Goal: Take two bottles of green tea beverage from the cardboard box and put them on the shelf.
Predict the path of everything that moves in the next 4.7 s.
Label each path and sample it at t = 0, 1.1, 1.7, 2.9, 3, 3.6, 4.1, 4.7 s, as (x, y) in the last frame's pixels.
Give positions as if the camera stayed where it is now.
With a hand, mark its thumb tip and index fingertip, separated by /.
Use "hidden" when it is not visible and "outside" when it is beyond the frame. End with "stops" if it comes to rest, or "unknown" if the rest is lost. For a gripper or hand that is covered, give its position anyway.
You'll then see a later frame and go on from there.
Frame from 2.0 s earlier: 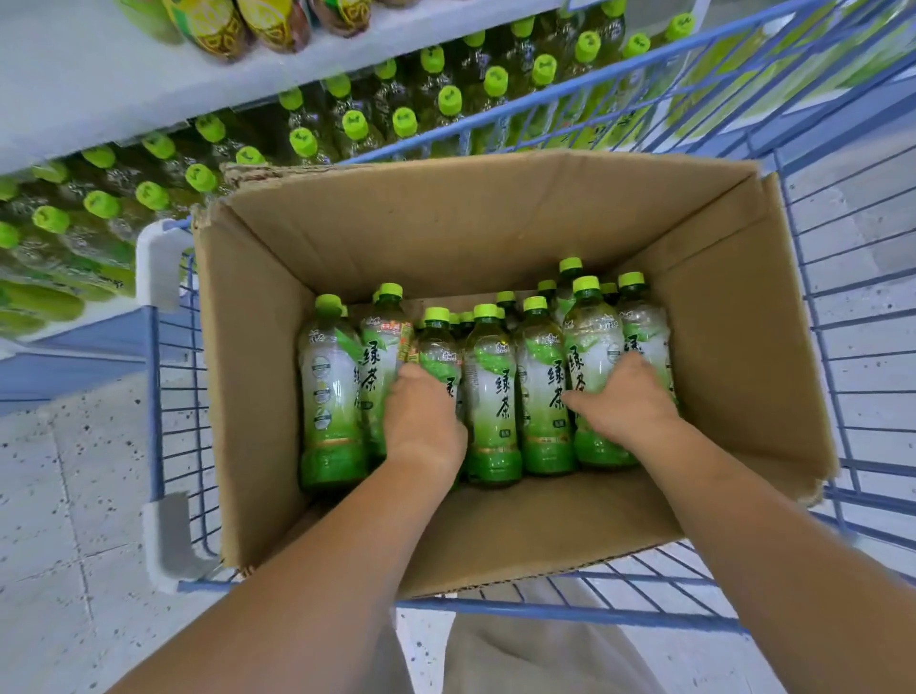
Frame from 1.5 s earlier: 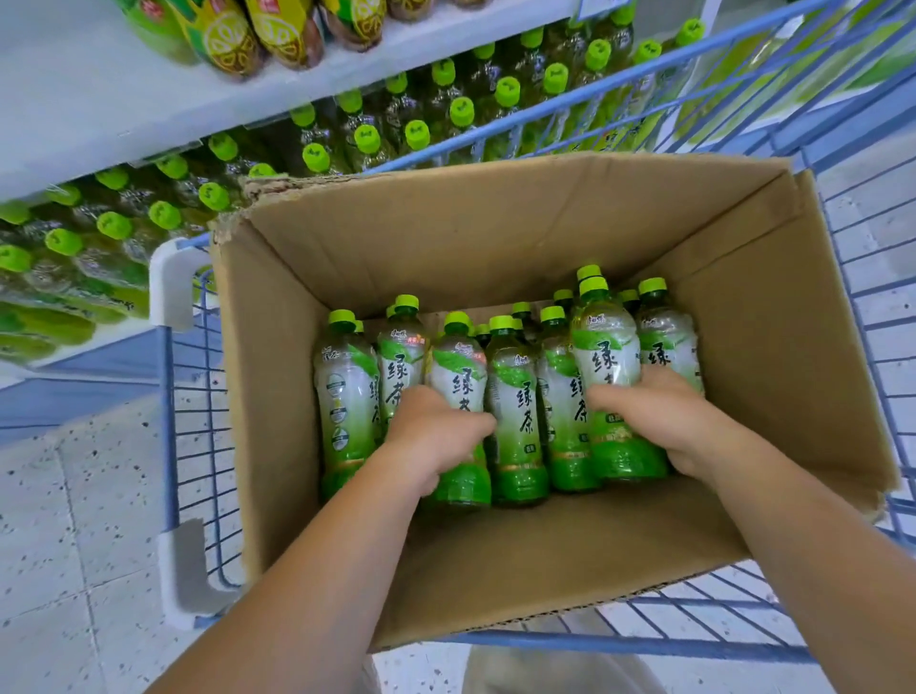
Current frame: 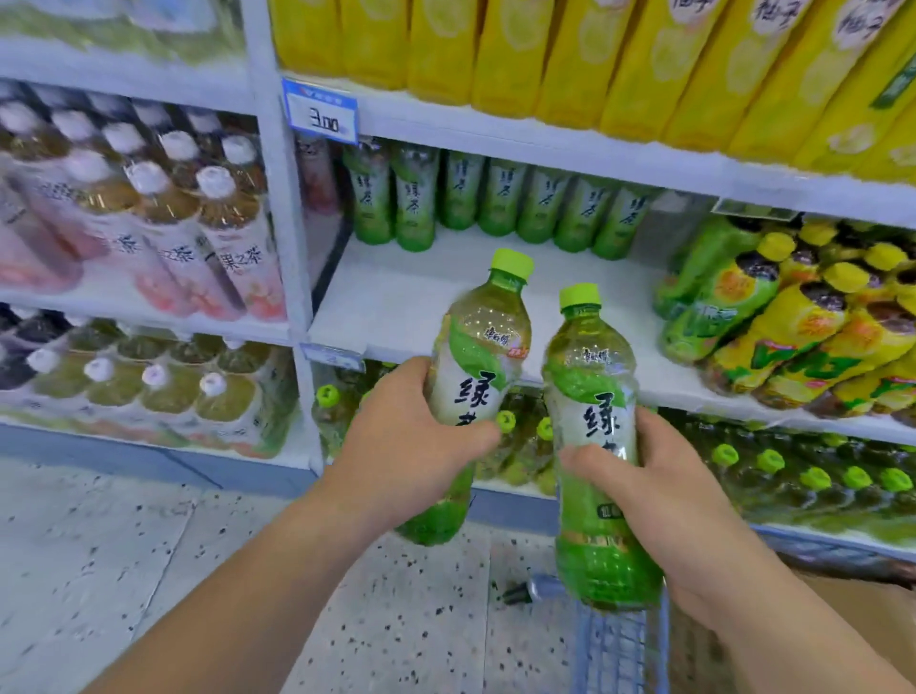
green tea bottle: (469, 393) (458, 247) (459, 218) (463, 190) (464, 188) (464, 188) (459, 209) (459, 209)
green tea bottle: (597, 444) (532, 262) (523, 234) (512, 197) (511, 195) (511, 198) (504, 217) (504, 217)
left hand: (493, 426)/(470, 394) (474, 279)/(463, 244) (461, 286)/(449, 256) (467, 241)/(439, 226) (466, 241)/(439, 228) (457, 245)/(448, 234) (439, 282)/(440, 284) (405, 390)/(424, 385)
right hand: (561, 453)/(566, 420) (499, 294)/(519, 268) (488, 295)/(508, 272) (485, 243)/(501, 233) (486, 243)/(500, 233) (486, 240)/(501, 235) (489, 305)/(495, 302) (529, 474)/(549, 455)

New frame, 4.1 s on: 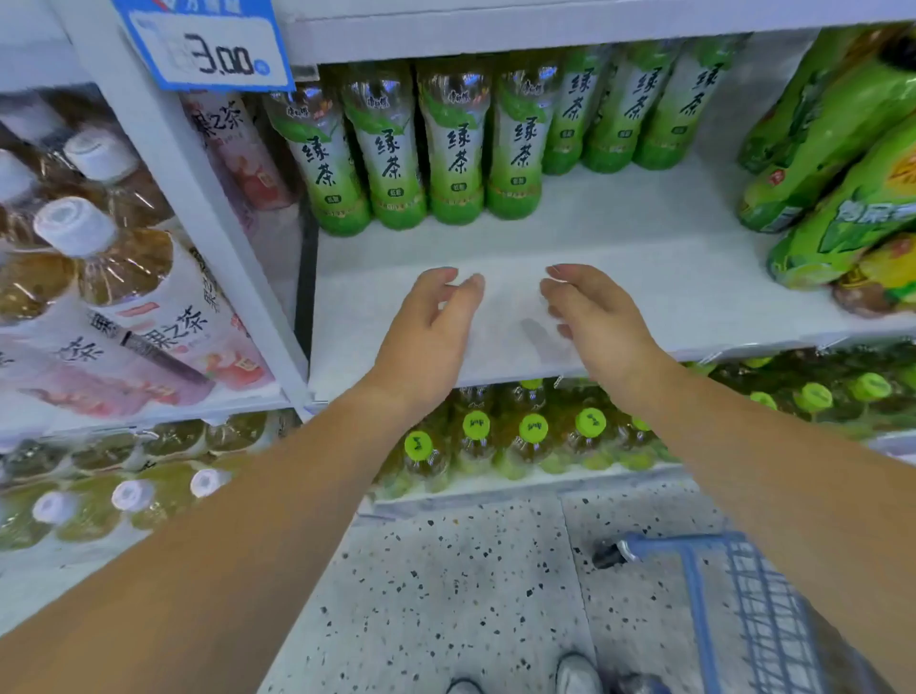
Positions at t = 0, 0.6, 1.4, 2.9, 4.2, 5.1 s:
left hand: (475, 278)/(465, 272) (552, 563)/(542, 490) unknown
right hand: (542, 283)/(543, 273) (760, 592)/(739, 516) unknown

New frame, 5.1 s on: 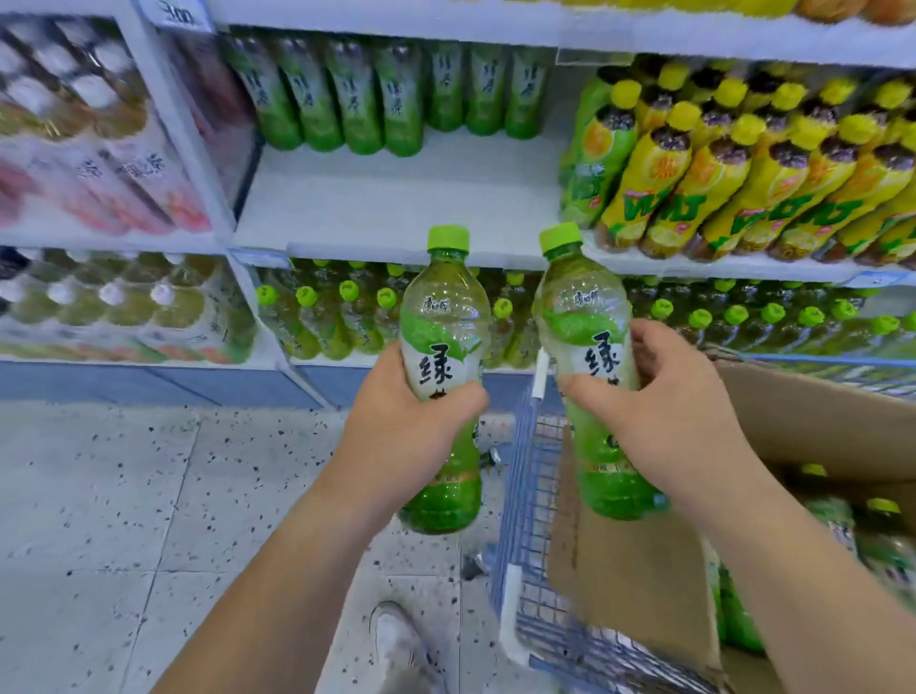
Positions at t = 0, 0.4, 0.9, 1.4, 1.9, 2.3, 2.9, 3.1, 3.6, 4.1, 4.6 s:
green tea bottle: (444, 379) (361, 328) (402, 202) (432, 143) (440, 153) (444, 127) (453, 94) (454, 89) (453, 86) stops
green tea bottle: (593, 372) (470, 311) (488, 203) (514, 158) (518, 164) (516, 141) (511, 98) stops
left hand: (471, 393)/(450, 363) (384, 335)/(368, 306) (423, 214)/(406, 196) (451, 170)/(430, 140) (442, 211)/(426, 169) (442, 188)/(428, 164) (450, 153)/(427, 145) (453, 150)/(429, 144) (451, 152)/(430, 137) (445, 148)/(435, 153) (448, 153)/(432, 136)
right hand: (555, 377)/(579, 345) (439, 308)/(463, 287) (461, 205)/(487, 189) (479, 169)/(520, 155) (471, 215)/(499, 182) (477, 197)/(496, 173) (481, 156)/(497, 137) (480, 152)/(494, 132) (480, 146)/(493, 134) (481, 148)/(491, 131) (474, 156)/(484, 142)

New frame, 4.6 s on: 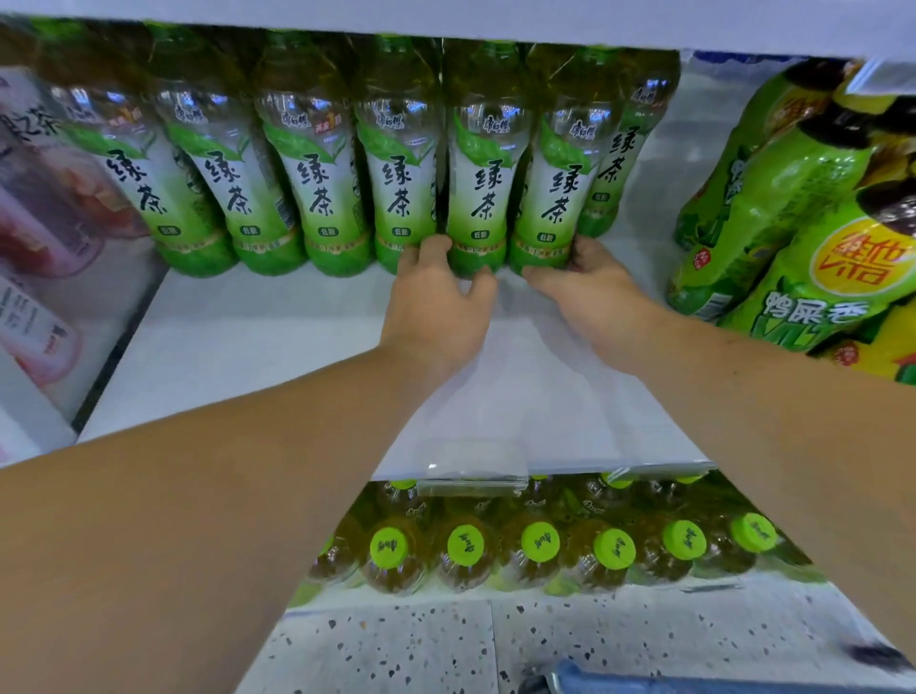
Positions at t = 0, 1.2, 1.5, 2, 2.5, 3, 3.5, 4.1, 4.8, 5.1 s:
green tea bottle: (485, 165) (483, 208) stops
green tea bottle: (565, 169) (555, 204) stops
left hand: (483, 270)/(450, 242) outside unknown
right hand: (524, 271)/(535, 247) outside unknown

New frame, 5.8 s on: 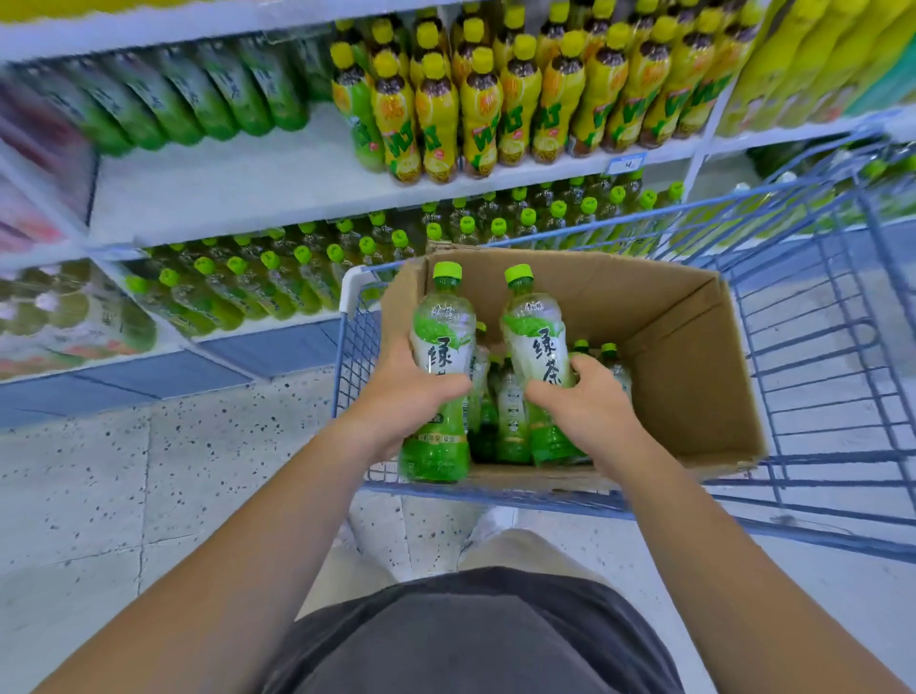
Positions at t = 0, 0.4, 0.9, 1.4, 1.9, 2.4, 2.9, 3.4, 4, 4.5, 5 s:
green tea bottle: (439, 372) (272, 339) outside (2, 151) (132, 154) (205, 128) (218, 115) (232, 117) (241, 119) (203, 124) (110, 126)
green tea bottle: (540, 365) (411, 317) (151, 243) (156, 136) (253, 144) (291, 131) (319, 104) (334, 80) (304, 90) stops
left hand: (467, 386)/(441, 335) (301, 349)/(265, 294) outside (32, 157)/(2, 108) (155, 160)/(132, 125) (227, 151)/(200, 114) (247, 152)/(213, 104) (246, 176)/(233, 147) (247, 177)/(234, 148) (220, 180)/(208, 161) (140, 186)/(114, 162)
right hand: (523, 386)/(532, 379) (381, 346)/(404, 336) (125, 274)/(148, 263) (133, 151)/(155, 154) (229, 155)/(253, 172) (275, 156)/(285, 146) (299, 139)/(316, 121) (313, 105)/(333, 91) (291, 110)/(312, 91) (183, 158)/(189, 134) (100, 161)/(103, 136)

